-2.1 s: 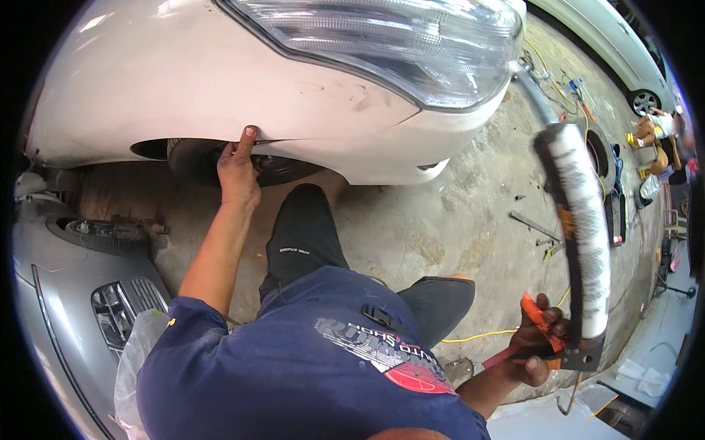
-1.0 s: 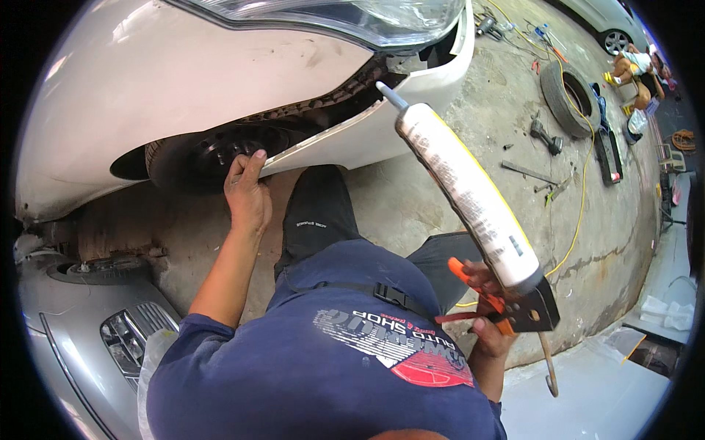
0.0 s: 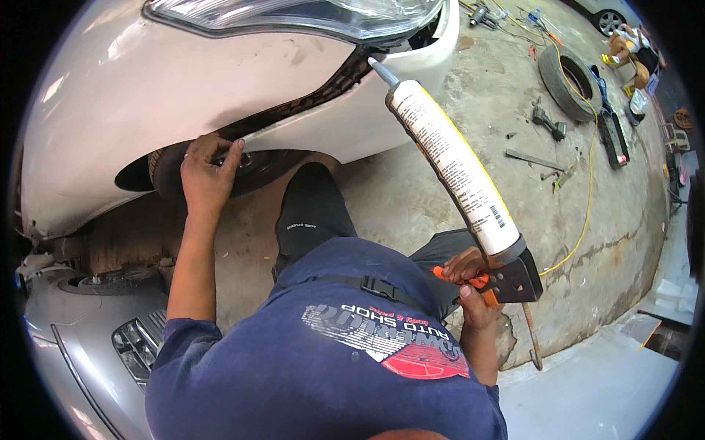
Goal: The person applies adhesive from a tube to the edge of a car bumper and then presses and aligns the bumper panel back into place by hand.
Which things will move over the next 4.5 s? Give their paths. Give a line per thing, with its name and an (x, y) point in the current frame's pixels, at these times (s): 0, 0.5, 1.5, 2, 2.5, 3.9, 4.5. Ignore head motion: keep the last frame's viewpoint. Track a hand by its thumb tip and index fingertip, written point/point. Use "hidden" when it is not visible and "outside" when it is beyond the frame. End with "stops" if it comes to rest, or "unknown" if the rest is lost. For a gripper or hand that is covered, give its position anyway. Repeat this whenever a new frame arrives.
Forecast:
caulking gun with adhesive tube: (466, 187) (453, 248) hidden hidden hidden (444, 208) (443, 204)
white front bumper: (363, 119) (404, 100) stops
left hand: (240, 144)/(226, 144) (423, 273)/(489, 216) (456, 402)/(503, 391) (490, 353)/(498, 335) (501, 329)/(503, 313) (435, 175)/(460, 165) (432, 173)/(455, 163)
right hand: (460, 293)/(463, 267) (449, 311)/(448, 268) (431, 306)/(432, 291) (417, 296)/(418, 279) (417, 296)/(417, 280) (421, 305)/(439, 250) (424, 297)/(437, 261)

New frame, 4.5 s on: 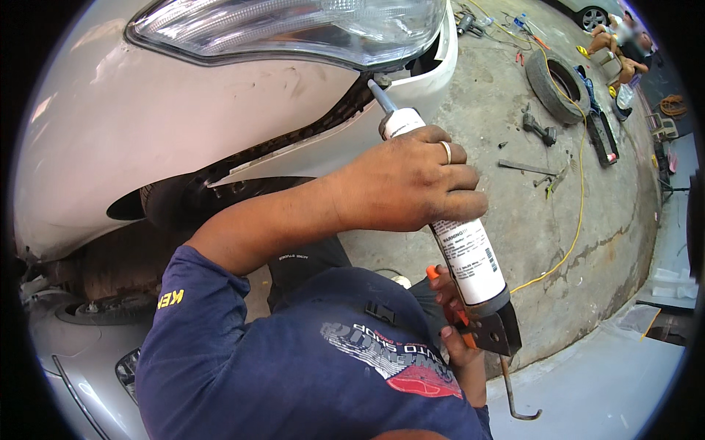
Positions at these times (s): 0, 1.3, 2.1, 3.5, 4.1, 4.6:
caulking gun with adhesive tube: (457, 240) (465, 234) (467, 233) (454, 230) (448, 227) (415, 230)
white front bumper: (350, 143) (350, 143) (350, 143) (350, 143) (362, 161) (399, 130)
left hand: (446, 210)/(470, 202) (450, 204)/(475, 199) (451, 206)/(477, 201) (405, 195)/(407, 143) (374, 206)/(351, 132) (362, 206)/(377, 138)
right hand: (440, 329)/(450, 293) (446, 325)/(456, 304) (449, 326)/(457, 308) (446, 340)/(449, 317) (440, 334)/(446, 301) (422, 316)/(419, 298)

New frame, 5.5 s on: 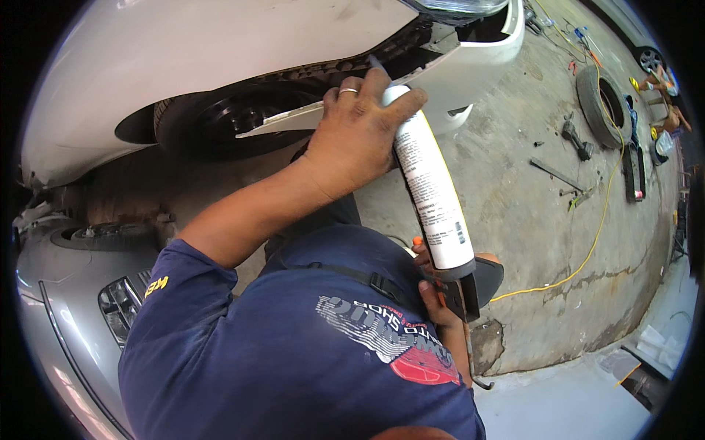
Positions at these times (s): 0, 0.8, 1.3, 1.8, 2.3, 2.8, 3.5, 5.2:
caulking gun with adhesive tube: (434, 192) (437, 198) (438, 197) (448, 200) (449, 200) (448, 211) (387, 196) (366, 179)
white front bumper: (446, 88) (451, 88) (454, 82) (461, 80) (460, 78) (443, 81) (384, 97) (369, 105)
left hand: (391, 135)/(420, 93) (407, 142)/(425, 99) (412, 138)/(432, 97) (419, 143)/(441, 97) (419, 137)/(441, 91) (409, 152)/(430, 99) (332, 172)/(339, 96) (317, 145)/(291, 84)
right hand: (419, 279)/(418, 262) (423, 279)/(436, 255) (421, 279)/(431, 259) (424, 289)/(433, 262) (428, 286)/(436, 267) (431, 311)/(440, 281) (413, 274)/(423, 258) (420, 254)/(433, 236)

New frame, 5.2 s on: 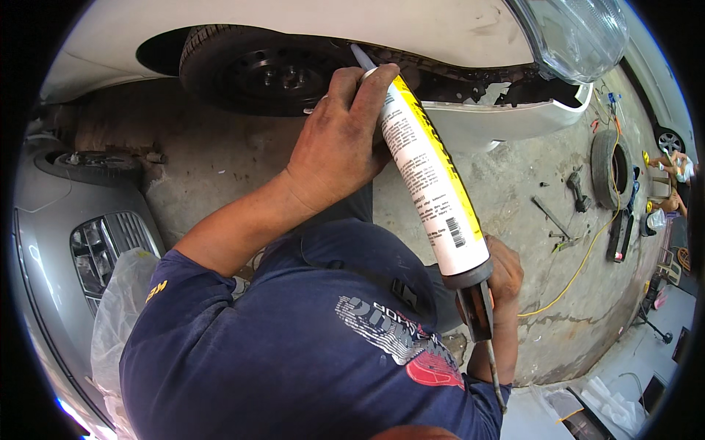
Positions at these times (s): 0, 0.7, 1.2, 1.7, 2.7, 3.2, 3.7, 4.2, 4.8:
caulking gun with adhesive tube: (434, 189) (437, 192) (443, 195) (448, 204) (471, 213) (475, 215) (478, 219) (449, 235) (450, 234)
white front bumper: (468, 124) (471, 124) (476, 124) (485, 124) (503, 124) (505, 125) (511, 125) (521, 128) (521, 129)
left hand: (385, 135)/(394, 67) (389, 137)/(405, 73) (394, 138)/(410, 76) (406, 146)/(422, 80) (431, 154)/(459, 91) (437, 156)/(468, 94) (446, 159)/(474, 99) (411, 145)/(446, 95) (409, 145)/(447, 99)
right hand: (458, 271)/(472, 257) (455, 271)/(467, 261) (460, 276)/(472, 272) (463, 288)/(473, 271) (481, 284)/(491, 280) (473, 293)/(486, 285) (478, 300)/(492, 294) (460, 317)/(477, 285) (456, 318)/(470, 285)

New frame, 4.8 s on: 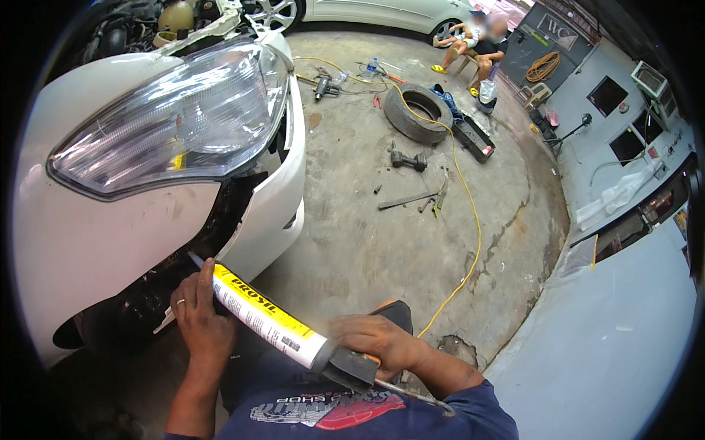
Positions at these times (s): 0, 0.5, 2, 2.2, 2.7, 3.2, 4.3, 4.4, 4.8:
caulking gun with adhesive tube: (286, 332) (307, 318) (349, 273) (341, 269) (343, 259) (350, 263) (389, 181) (392, 170) (383, 147)
white front bumper: (270, 218) (261, 226) (251, 245) (251, 245) (252, 244) (255, 244) (268, 228) (269, 226) (263, 228)
left hand: (225, 302)/(208, 261) (261, 305)/(221, 256) (261, 301)/(229, 268) unknown
right hand: (353, 369)/(333, 345) (355, 357)/(349, 343) (382, 352)/(374, 326) (383, 349)/(369, 318) (380, 342)/(371, 322) (390, 346)/(380, 324) (416, 255)/(403, 223) (415, 243)/(404, 212) (418, 209)/(403, 194)

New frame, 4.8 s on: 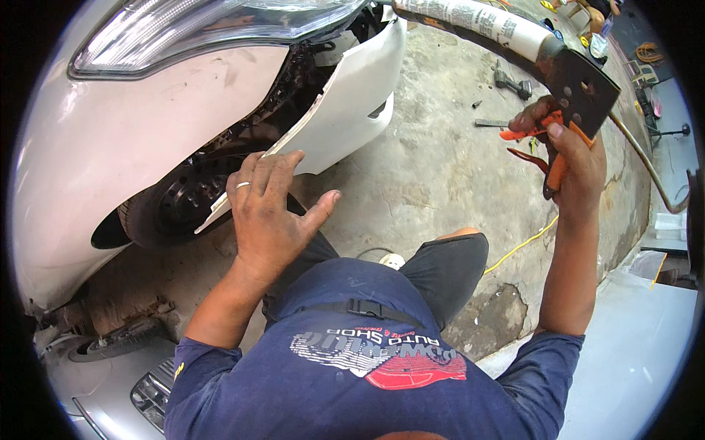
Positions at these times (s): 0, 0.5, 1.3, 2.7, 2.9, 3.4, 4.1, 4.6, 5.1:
caulking gun with adhesive tube: (518, 38) (558, 72) (562, 92) (559, 112) (555, 115) (556, 117) (560, 103) (552, 132) (497, 230)
white front bumper: (347, 108) (352, 105) (353, 112) (350, 114) (352, 113) (353, 112) (355, 111) (360, 105) (371, 97)
left hand: (328, 199)/(298, 156) (320, 196)/(293, 156) (319, 191)/(292, 155) (318, 193)/(290, 155) (319, 192)/(290, 153) (318, 191)/(289, 154) (317, 190)/(291, 153) (317, 194)/(291, 158) (304, 197)/(284, 160)
right hand: (552, 127)/(534, 104) (547, 104)/(525, 84) (547, 106)/(530, 97) (549, 114)/(531, 107) (551, 114)/(530, 108) (546, 108)/(528, 110) (550, 112)/(518, 84) (559, 188)/(547, 157) (493, 251)/(488, 238)

